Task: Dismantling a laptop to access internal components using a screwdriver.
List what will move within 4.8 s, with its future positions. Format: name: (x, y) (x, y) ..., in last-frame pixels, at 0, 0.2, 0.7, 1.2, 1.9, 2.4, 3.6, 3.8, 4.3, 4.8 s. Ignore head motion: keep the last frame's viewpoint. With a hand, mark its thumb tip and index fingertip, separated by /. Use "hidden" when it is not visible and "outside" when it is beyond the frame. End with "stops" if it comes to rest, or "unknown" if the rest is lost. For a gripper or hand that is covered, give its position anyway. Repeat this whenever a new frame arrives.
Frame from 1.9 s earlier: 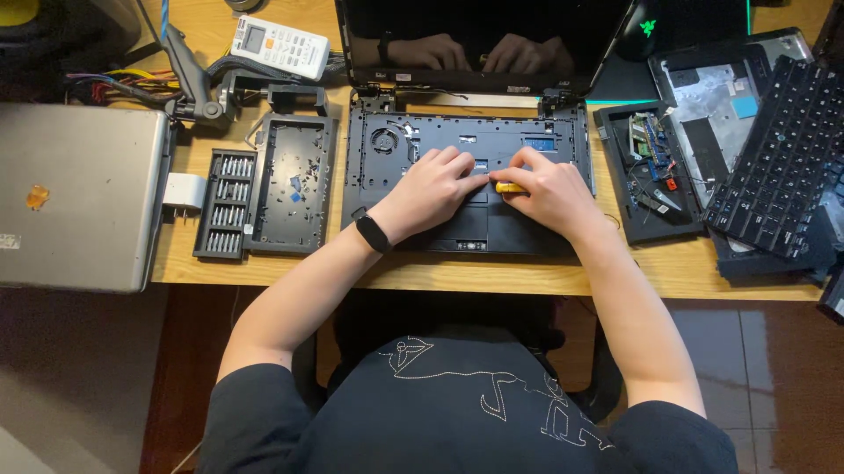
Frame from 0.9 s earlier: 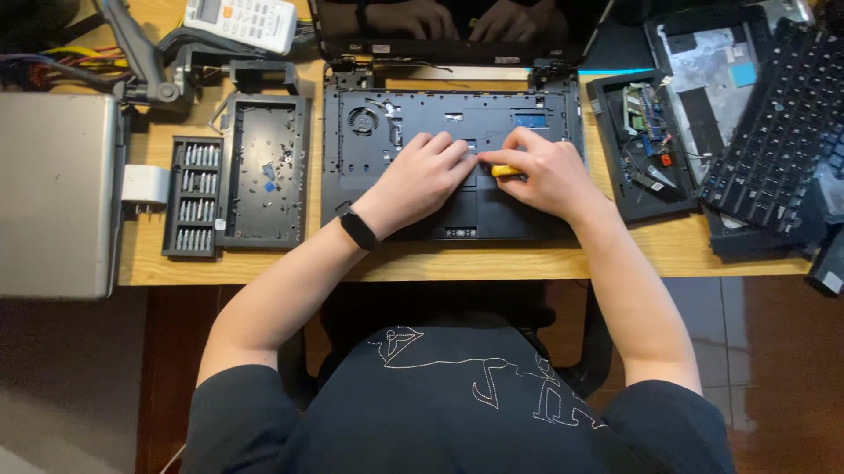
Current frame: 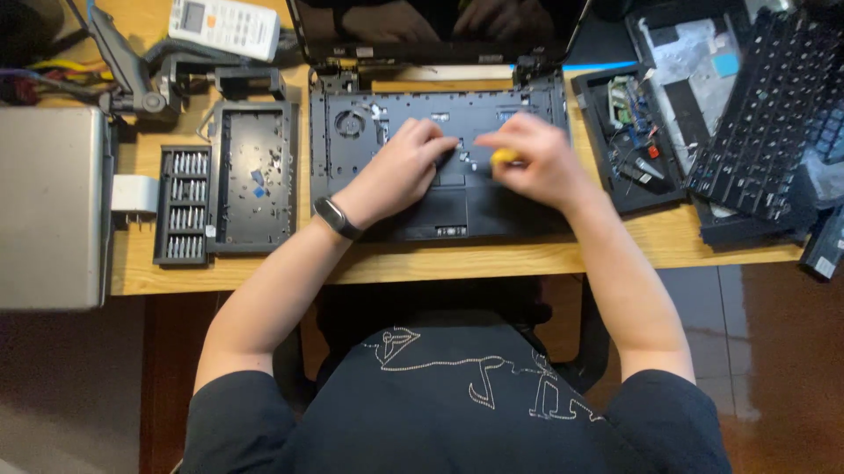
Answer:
yellow-handled screwdriver: (505, 157) (556, 130) (525, 141) (519, 148) (516, 126) (512, 129) (484, 160) (484, 163) (483, 162) (555, 129)
right hand: (499, 170)/(480, 150) (550, 117)/(534, 114) (500, 137)/(504, 142) (496, 140)/(504, 148) (510, 110)/(507, 124) (510, 115)/(506, 126) (483, 171)/(465, 146) (484, 175)/(465, 153) (478, 170)/(470, 157) (563, 108)/(541, 123)

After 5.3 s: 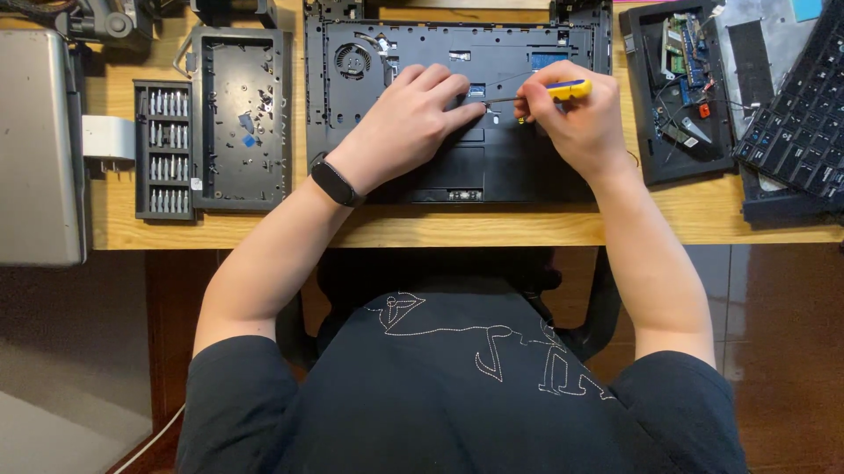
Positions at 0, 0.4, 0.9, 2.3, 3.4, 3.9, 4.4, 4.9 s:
yellow-handled screwdriver: (547, 93) (545, 99) (555, 88) (548, 93) (553, 87) (562, 85) (563, 80) (549, 106)
right hand: (529, 84)/(526, 93) (526, 88)/(524, 100) (538, 76)/(534, 93) (532, 78)/(530, 93) (537, 71)/(534, 90) (546, 66)/(542, 86) (548, 64)/(541, 84) (548, 77)/(546, 83)

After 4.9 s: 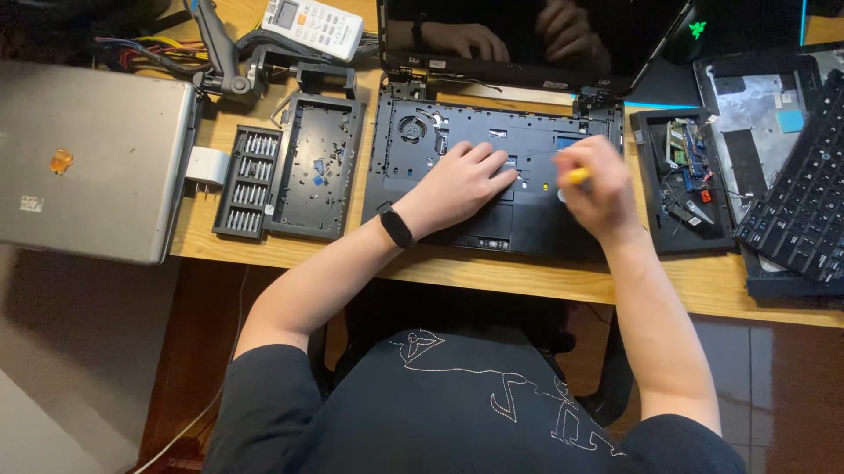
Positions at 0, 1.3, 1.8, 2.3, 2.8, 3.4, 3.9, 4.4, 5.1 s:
yellow-handled screwdriver: (572, 178) (529, 169) (533, 183) (569, 160) (582, 160) (562, 171) (534, 181) (541, 175) (555, 168)
right hand: (572, 155)/(570, 159) (524, 178)/(529, 165) (528, 192)/(524, 173) (552, 165)/(555, 158) (569, 153)/(568, 154) (550, 172)/(553, 165) (521, 187)/(528, 175) (525, 181)/(535, 174) (537, 170)/(546, 167)

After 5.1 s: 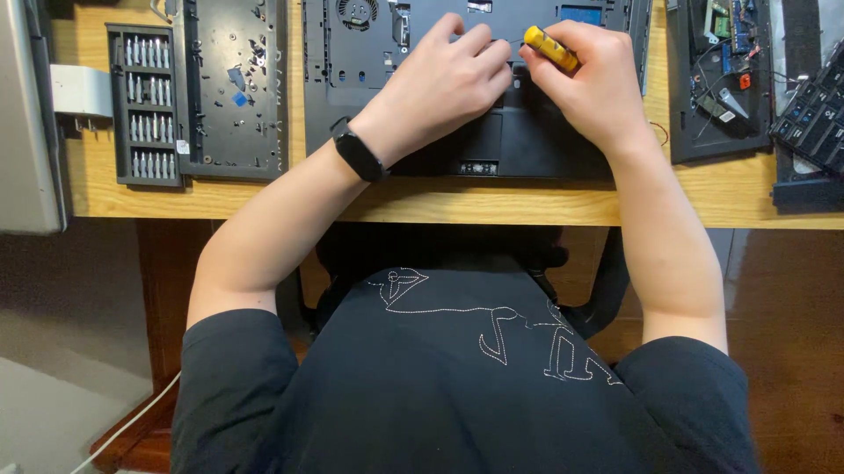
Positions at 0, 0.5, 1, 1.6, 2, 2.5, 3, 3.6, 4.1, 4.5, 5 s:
yellow-handled screwdriver: (554, 51) (523, 88) (526, 91) (527, 92) (525, 96) (526, 98) (525, 96) (583, 52) stops
left hand: (486, 79)/(482, 72) (463, 89)/(481, 69) (458, 86)/(475, 71) (420, 48)/(447, 37) (431, 54)/(447, 51) (458, 71)/(481, 54) (469, 68)/(466, 66) (468, 59)/(471, 55) stops
right hand: (530, 57)/(541, 51) (521, 99)/(511, 75) (519, 103)/(512, 77) (522, 103)/(508, 76) (524, 104)/(510, 76) (522, 108)/(510, 77) (524, 106)/(510, 74) (572, 36)/(562, 60) (560, 47)/(554, 58) (559, 57)/(549, 58) (572, 48)/(560, 56)

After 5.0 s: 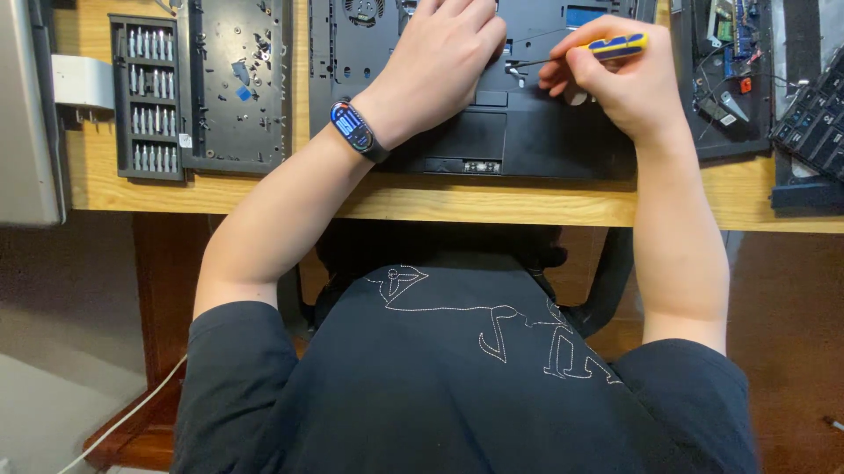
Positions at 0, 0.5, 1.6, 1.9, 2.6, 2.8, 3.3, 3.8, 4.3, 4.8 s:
yellow-handled screwdriver: (591, 51) (611, 35) (604, 47) (569, 149) (617, 209) (615, 201) (621, 197) (622, 190) (627, 191) (630, 188)
left hand: (475, 50)/(481, 48) (479, 84)/(494, 66) (503, 108)/(519, 69) (527, 198)/(537, 163) (437, 199)/(455, 151) (413, 192)/(394, 126) (405, 189)/(392, 123) (387, 179)/(367, 122) (390, 181)/(343, 120) (390, 180)/(344, 122)
right hand: (583, 44)/(571, 52) (591, 32)/(578, 27) (579, 43)/(573, 28) (547, 131)/(543, 109) (583, 206)/(592, 175) (589, 200)/(599, 169) (593, 192)/(601, 166) (585, 189)/(605, 158) (588, 189)/(611, 157) (588, 186)/(612, 155)

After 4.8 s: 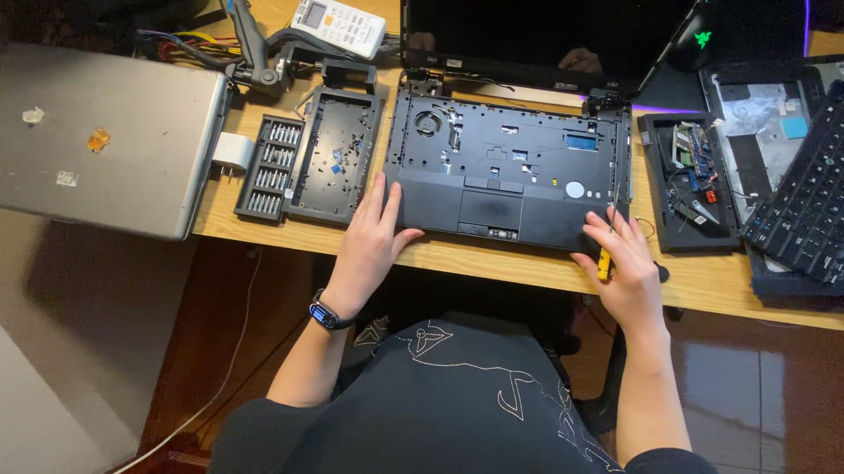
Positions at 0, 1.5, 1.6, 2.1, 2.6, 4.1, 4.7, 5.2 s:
yellow-handled screwdriver: (607, 254) (605, 252) (606, 252) (607, 254) (638, 246) (646, 246) (642, 247) (635, 249)
left hand: (419, 233)/(394, 184) (432, 238)/(413, 186) (431, 239)/(413, 188) (454, 238)/(461, 203) (588, 258)/(608, 223) (608, 251)/(618, 219) (435, 240)/(444, 200) (433, 242)/(436, 199)
right hand: (575, 254)/(589, 227) (572, 256)/(591, 224) (573, 258)/(590, 223) (580, 254)/(592, 222) (621, 234)/(623, 221) (638, 230)/(634, 218) (630, 235)/(629, 224) (621, 238)/(623, 225)

